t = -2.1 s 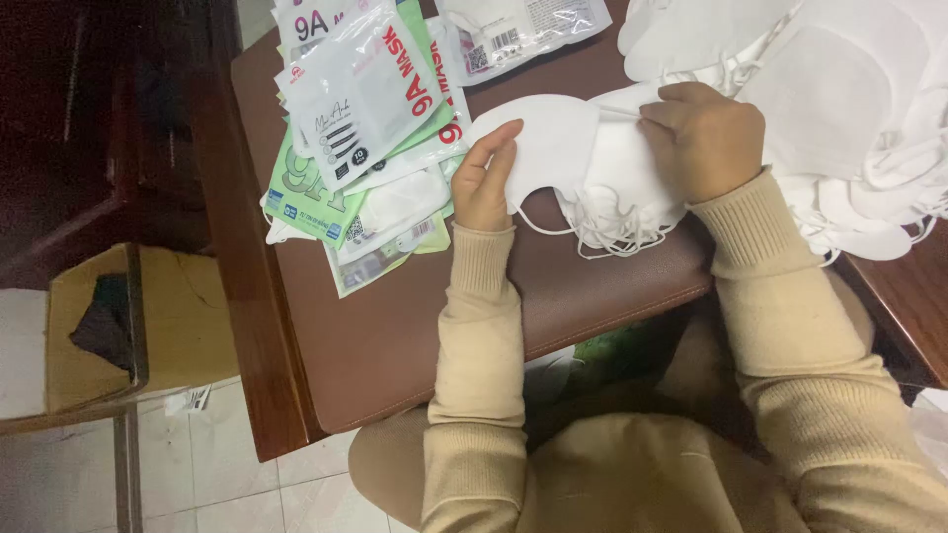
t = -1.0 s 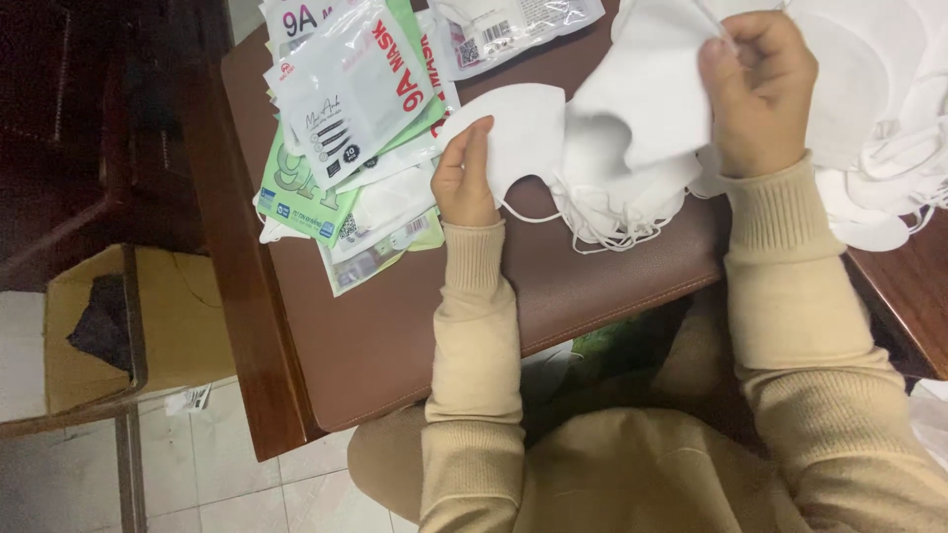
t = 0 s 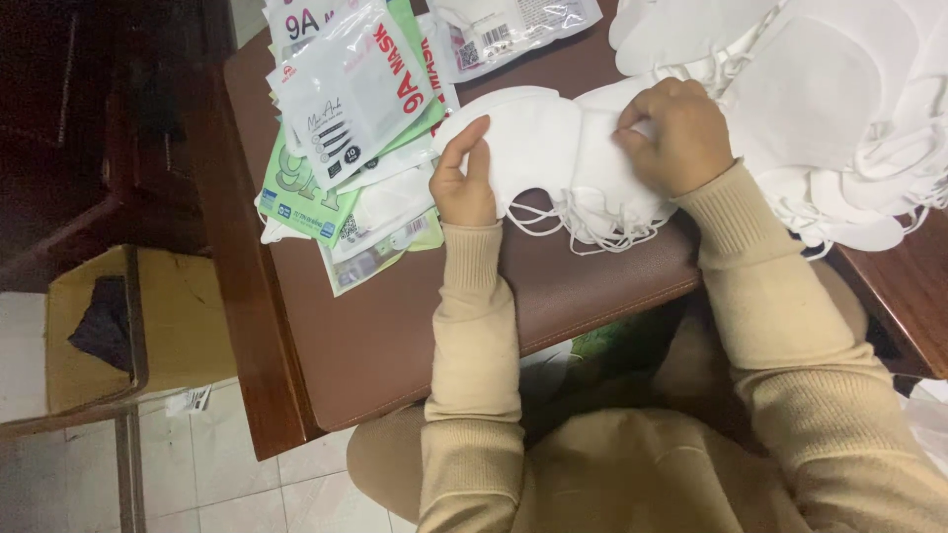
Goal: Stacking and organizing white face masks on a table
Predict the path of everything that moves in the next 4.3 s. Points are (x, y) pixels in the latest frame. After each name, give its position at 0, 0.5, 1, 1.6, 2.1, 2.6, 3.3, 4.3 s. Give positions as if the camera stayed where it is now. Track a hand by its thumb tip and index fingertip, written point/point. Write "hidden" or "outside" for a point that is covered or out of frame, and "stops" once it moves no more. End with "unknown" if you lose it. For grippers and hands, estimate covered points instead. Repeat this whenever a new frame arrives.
stack of white face masks: (521, 144) (523, 146) (516, 140) (517, 145) (516, 144) (567, 185) (521, 146) (540, 162)
white face mask: (610, 148) (608, 149) (645, 81) (517, 139) (517, 141) hidden hidden hidden
white face mask: hidden hidden hidden (610, 147) (622, 143) (577, 180) (523, 140) hidden
white face mask: hidden hidden hidden hidden hidden hidden (623, 154) (547, 152)
left hand: (480, 143)/(483, 123) (484, 143)/(486, 125) (473, 142)/(474, 123) (473, 140)/(431, 114) (471, 142)/(470, 124) (547, 154)/(550, 145) (472, 142)/(467, 124) (507, 141)/(484, 176)
right hand: (619, 133)/(625, 130) (605, 151)/(616, 117) (680, 64)/(700, 49) (607, 156)/(629, 102) (655, 101)/(664, 92) (580, 148)/(588, 131) (645, 114)/(650, 104) (625, 104)/(622, 89)

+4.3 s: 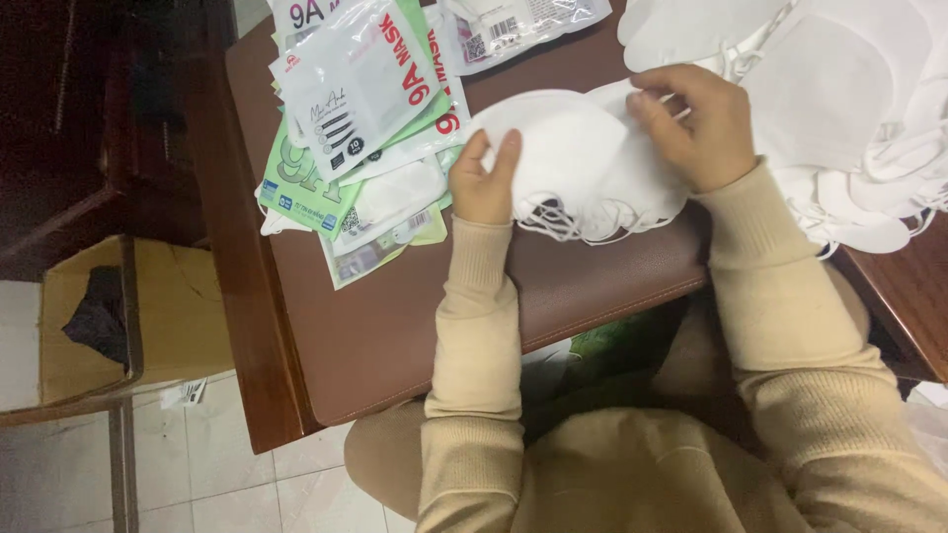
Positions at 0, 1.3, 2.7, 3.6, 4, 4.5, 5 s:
stack of white face masks: (548, 155) (571, 169) (539, 137) (540, 135) (538, 132) (538, 134) (559, 156)
white face mask: (646, 160) (588, 160) hidden hidden hidden hidden hidden
white face mask: hidden hidden (635, 149) (637, 133) (631, 113) (659, 81) (574, 140)
left hand: (515, 133)/(491, 168) (524, 138)/(537, 129) (482, 127)/(487, 122) (486, 128)/(487, 122) (482, 128)/(481, 124) (488, 132)/(469, 103) (514, 133)/(505, 118)
right hand: (636, 98)/(633, 82) (619, 113)/(622, 108) (616, 137)/(649, 54) (632, 119)/(659, 76) (670, 67)/(669, 68) (742, 22)/(752, 29) (671, 56)/(654, 65)

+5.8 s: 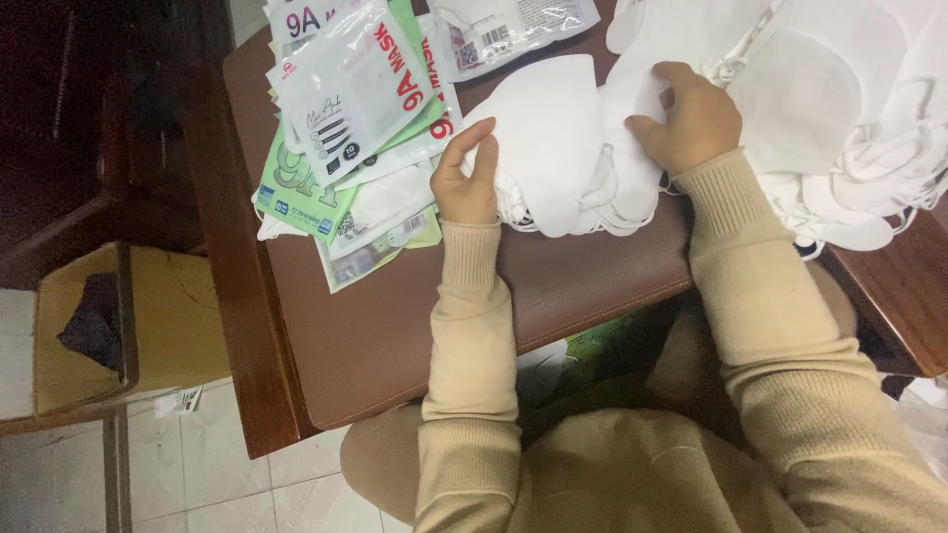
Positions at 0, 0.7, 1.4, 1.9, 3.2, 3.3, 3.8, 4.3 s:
stack of white face masks: (538, 151) (546, 185) (517, 146) (512, 141) (525, 151) (523, 152) (518, 167) (547, 166)
white face mask: (634, 133) (579, 130) (520, 131) (513, 131) hidden hidden hidden hidden
white face mask: hidden hidden (617, 156) (659, 63) (529, 145) (527, 146) hidden hidden
white face mask: hidden hidden hidden (607, 178) (614, 162) (619, 136) (606, 118) (567, 148)
left hand: (489, 138)/(488, 124) (520, 141)/(509, 125) (468, 134)/(469, 124) (464, 136)/(462, 128) (473, 135)/(475, 125) (472, 134)/(474, 127) (484, 134)/(487, 133) (508, 140)/(504, 128)
right hand: (631, 123)/(656, 73) (617, 95)/(634, 81) (628, 134)/(636, 106) (731, 32)/(750, 26) (623, 120)/(628, 106) (641, 93)/(646, 88) (653, 83)/(671, 62) (631, 86)/(633, 68)

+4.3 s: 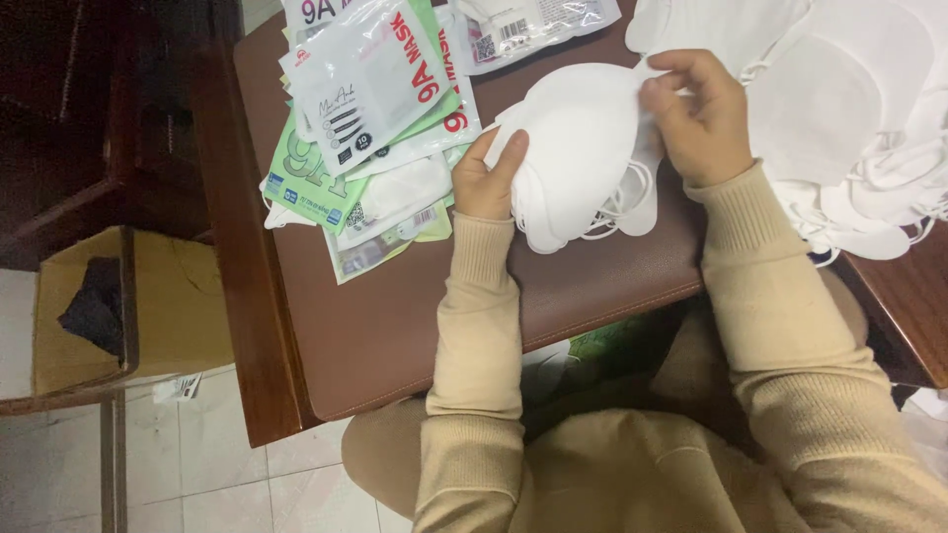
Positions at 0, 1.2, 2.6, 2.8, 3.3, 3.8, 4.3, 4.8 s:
stack of white face masks: (560, 163) (543, 173) (582, 155) (582, 166) (591, 163) (578, 153) (670, 146) (670, 101)
white face mask: (638, 192) (599, 129) (592, 145) (587, 156) (597, 155) (584, 143) hidden hidden
white face mask: hidden hidden hidden hidden hidden outside (676, 123) (678, 84)
left hand: (522, 135)/(518, 123) (510, 132)/(505, 123) (527, 128)/(536, 125) (536, 134)/(546, 126) (546, 135)/(545, 122) (534, 125)/(530, 111) (626, 79)/(615, 115) (649, 49)/(643, 36)
right hand: (649, 85)/(652, 66) (636, 109)/(649, 70) (602, 115)/(633, 56) (586, 133)/(616, 66) unknown

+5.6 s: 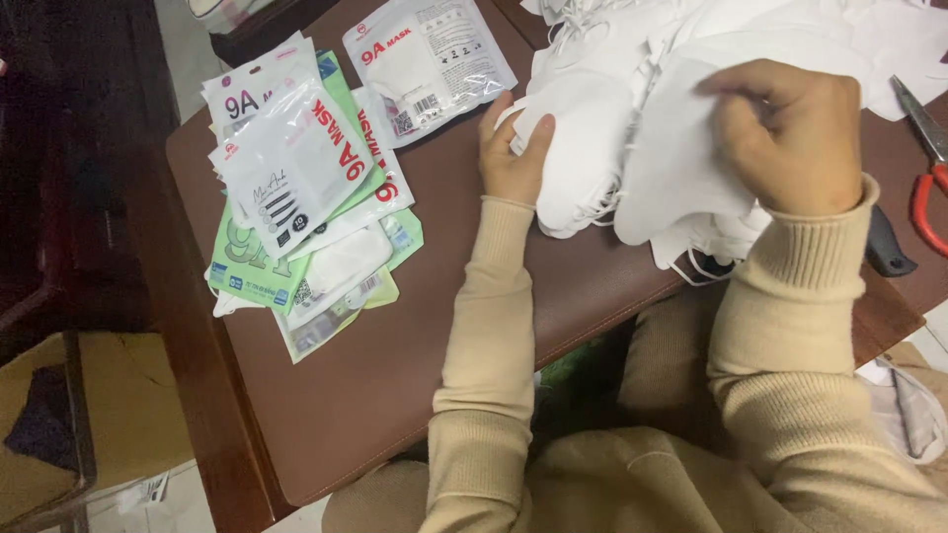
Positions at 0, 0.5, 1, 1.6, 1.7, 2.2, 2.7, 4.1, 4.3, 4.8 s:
white face mask: (678, 155) (600, 137) (578, 139) (579, 139) (580, 136) hidden hidden hidden hidden hidden
white face mask: hidden hidden (697, 133) (695, 125) (671, 121) (595, 132) (579, 137) hidden hidden hidden
white face mask: hidden hidden hidden hidden hidden hidden (709, 129) (582, 146) (581, 145) hidden
white face mask: hidden hidden hidden hidden hidden hidden hidden (740, 109) (735, 110) (580, 152)
left hand: (547, 122)/(535, 107) (541, 116)/(549, 109) (541, 132)/(552, 118) (545, 133)/(566, 125) (568, 137)/(569, 113) (554, 131)/(548, 106) (535, 135)/(554, 123) (543, 137)/(552, 123) (541, 136)/(552, 120) (538, 126)/(550, 129)
right hand: (744, 101)/(701, 92) (625, 68)/(608, 64) (709, 79)/(760, 26) (731, 83)/(737, 45) (684, 96)/(702, 49) (679, 53)/(687, 34) (757, 71)/(775, 61) (827, 75)/(853, 32) (818, 59)/(807, 50) (621, 98)/(625, 81)

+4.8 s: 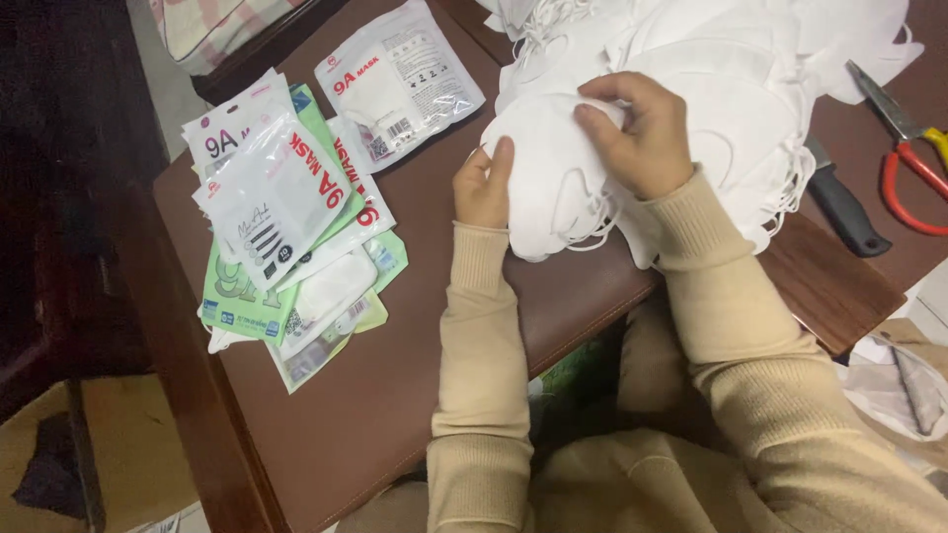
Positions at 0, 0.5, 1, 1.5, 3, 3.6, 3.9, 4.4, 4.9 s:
stack of white face masks: (548, 181) (551, 177) (565, 207) (552, 179) (545, 189) (552, 197) (548, 176) (547, 176) (540, 181)
white face mask: hidden (693, 130) (578, 178) (553, 150) hidden hidden hidden hidden hidden
white face mask: hidden hidden hidden (665, 96) (508, 125) hidden hidden hidden hidden
white face mask: hidden hidden hidden hidden (667, 105) (540, 132) (533, 135) (539, 135) (530, 135)
white face mask: hidden hidden hidden hidden hidden (723, 96) (707, 99) (685, 102) (619, 114)
left hand: (505, 142)/(518, 144) (504, 147)/(495, 122) (516, 160)/(527, 146) (506, 140)/(514, 142) (468, 140)/(465, 134) (496, 138)/(492, 114) (508, 146)/(442, 112) (510, 147)/(511, 131) (489, 133)/(503, 126)
right hand: (580, 109)/(583, 92) (700, 110)/(731, 81) (582, 137)/(583, 123) (670, 88)/(707, 31) (683, 82)/(712, 60) (568, 109)/(588, 60) (650, 61)/(661, 34) (735, 47)/(736, 29) (653, 57)/(669, 57)

